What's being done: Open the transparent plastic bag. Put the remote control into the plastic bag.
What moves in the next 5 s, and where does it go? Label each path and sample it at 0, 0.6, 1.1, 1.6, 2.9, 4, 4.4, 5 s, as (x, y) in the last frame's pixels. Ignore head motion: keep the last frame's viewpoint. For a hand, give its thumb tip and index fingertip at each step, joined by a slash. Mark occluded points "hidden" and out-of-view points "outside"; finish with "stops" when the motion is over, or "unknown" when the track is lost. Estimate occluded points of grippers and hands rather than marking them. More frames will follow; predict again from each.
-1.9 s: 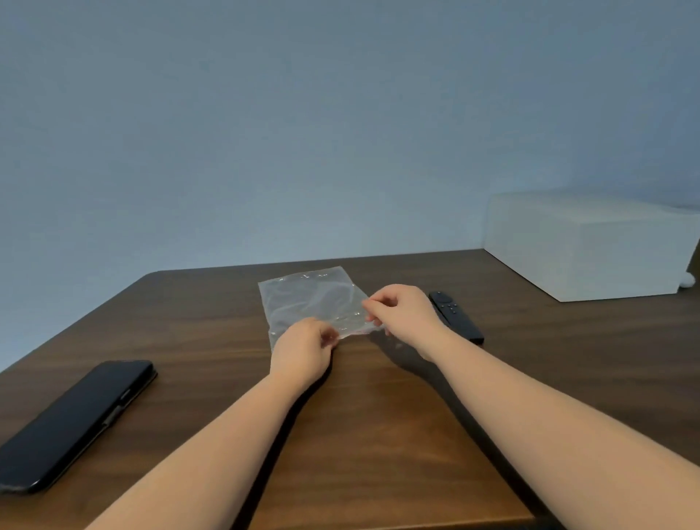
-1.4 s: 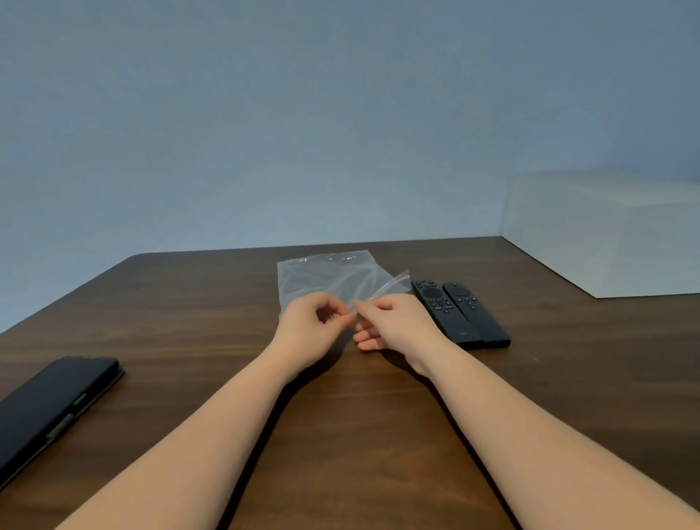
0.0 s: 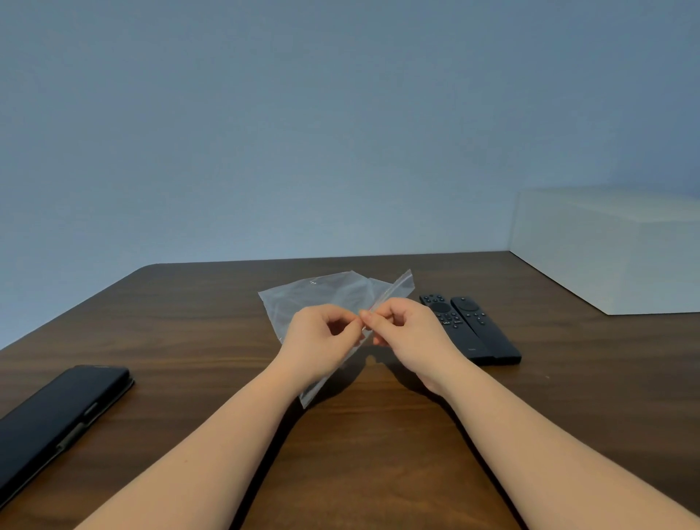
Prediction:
transparent plastic zip bag: (331, 303) (345, 301) (339, 295) (349, 304) (328, 290) (367, 298) stops
black remote control with round pad: (454, 327) (454, 327) (454, 327) (435, 308) (353, 315) (365, 314) (357, 308) (345, 292)
left hand: (362, 317)/(367, 332) (332, 304)/(339, 295) (294, 306)/(306, 263) (323, 320)/(343, 301) (301, 318)/(310, 292) (343, 332)/(373, 308) (343, 331)/(372, 307) (339, 331)/(365, 305)
right hand: (362, 310)/(364, 328) (382, 321)/(388, 343) (394, 325)/(395, 341) (425, 320)/(436, 304) (371, 328)/(359, 308) (381, 341)/(397, 331) (374, 330)/(379, 334) (386, 314)/(366, 308)

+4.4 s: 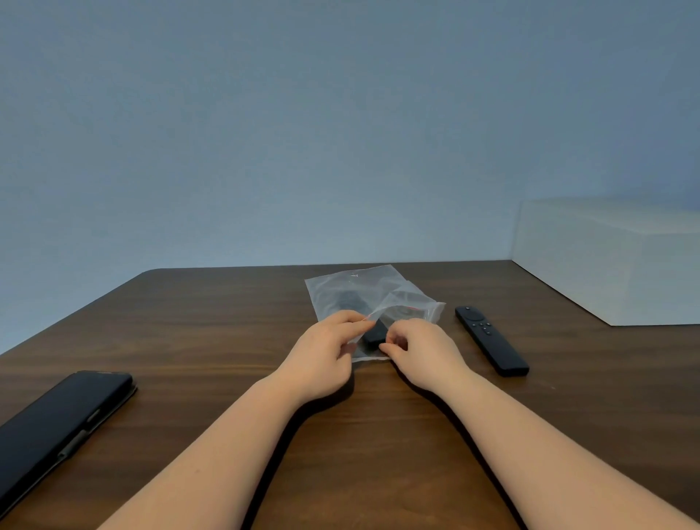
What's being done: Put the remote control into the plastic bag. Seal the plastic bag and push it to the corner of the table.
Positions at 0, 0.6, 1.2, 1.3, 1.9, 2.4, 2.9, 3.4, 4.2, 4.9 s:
black remote control with round pad: (363, 317) (352, 301) stops
slim black remote control: (491, 340) (491, 340) (472, 325) (464, 323) (411, 331) (405, 321) (407, 333) (403, 327) (374, 302) (374, 302)
left hand: (348, 339)/(377, 316) (344, 339)/(370, 313) (351, 340)/(364, 299) (351, 339)/(364, 299) (350, 339)/(361, 291) (346, 345)/(372, 297) (346, 349)/(373, 303) (344, 347)/(371, 301) (362, 344)/(373, 314) (338, 326)/(345, 329)
right hand: (378, 339)/(383, 343) (391, 323)/(370, 317) (480, 343)/(476, 311) (475, 340)/(472, 307) (401, 342)/(411, 327) (401, 333)/(411, 330) (399, 366)/(418, 350) (400, 343)/(424, 345) (422, 314)/(415, 329) (443, 305)/(438, 312)

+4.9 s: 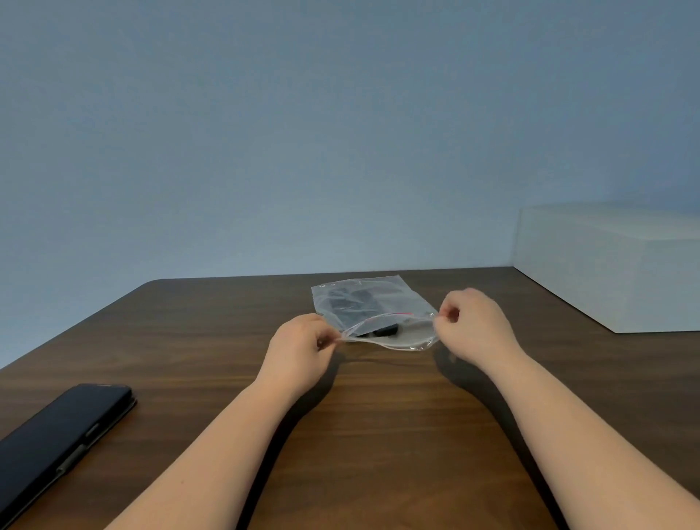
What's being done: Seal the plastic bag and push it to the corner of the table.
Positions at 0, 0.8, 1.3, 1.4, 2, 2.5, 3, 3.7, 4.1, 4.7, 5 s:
transparent plastic zip bag: (374, 311) (373, 316) (376, 318) (375, 319) (375, 320) (375, 318) (375, 318) (375, 320) (382, 325) (392, 330) (394, 336)
black remote control with round pad: (350, 309) (354, 313) (353, 316) (352, 316) (354, 319) (353, 317) (352, 317) (353, 320) (357, 324) (370, 328) (373, 331)
slim black remote control: (374, 311) (378, 311) (375, 314) (374, 314) (375, 316) (376, 315) (375, 315) (377, 316) (384, 324) (395, 330) (397, 332)
left hand: (338, 337)/(345, 339) (355, 339)/(356, 339) (350, 332)/(353, 333) (353, 334)/(356, 335) (354, 339)/(359, 343) (352, 340)/(359, 344) (346, 345)/(354, 350) (354, 344)/(353, 350) (346, 346)/(345, 355) (343, 362)/(338, 371) (347, 380)/(342, 388)
right hand: (444, 314)/(439, 322) (371, 329)/(365, 330) (362, 330)/(359, 332) (362, 330)/(358, 330) (360, 335)/(353, 330) (359, 337)/(353, 334) (360, 343)/(357, 344) (364, 339)/(357, 341) (408, 345)/(404, 351) (481, 375)/(486, 384) (500, 394)/(501, 404)

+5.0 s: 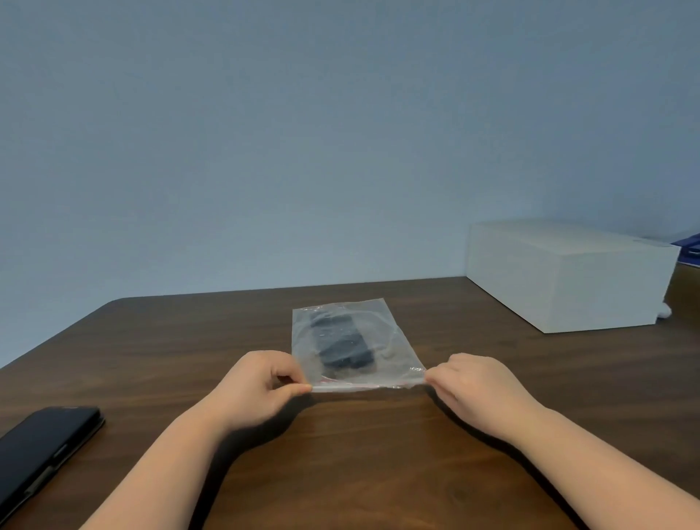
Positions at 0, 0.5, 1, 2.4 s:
transparent plastic zip bag: (352, 345) (356, 357) (354, 354) (464, 304)
black remote control with round pad: (330, 342) (330, 342) (332, 340) (450, 295)
slim black remote control: (354, 341) (356, 341) (357, 340) (467, 297)
left hand: (310, 387)/(305, 394) (332, 398)/(304, 408) (357, 403)/(333, 346) (478, 333)/(447, 314)
right hand: (444, 391)/(446, 400) (455, 409)/(444, 414) (386, 387)/(389, 360) (506, 324)/(505, 322)

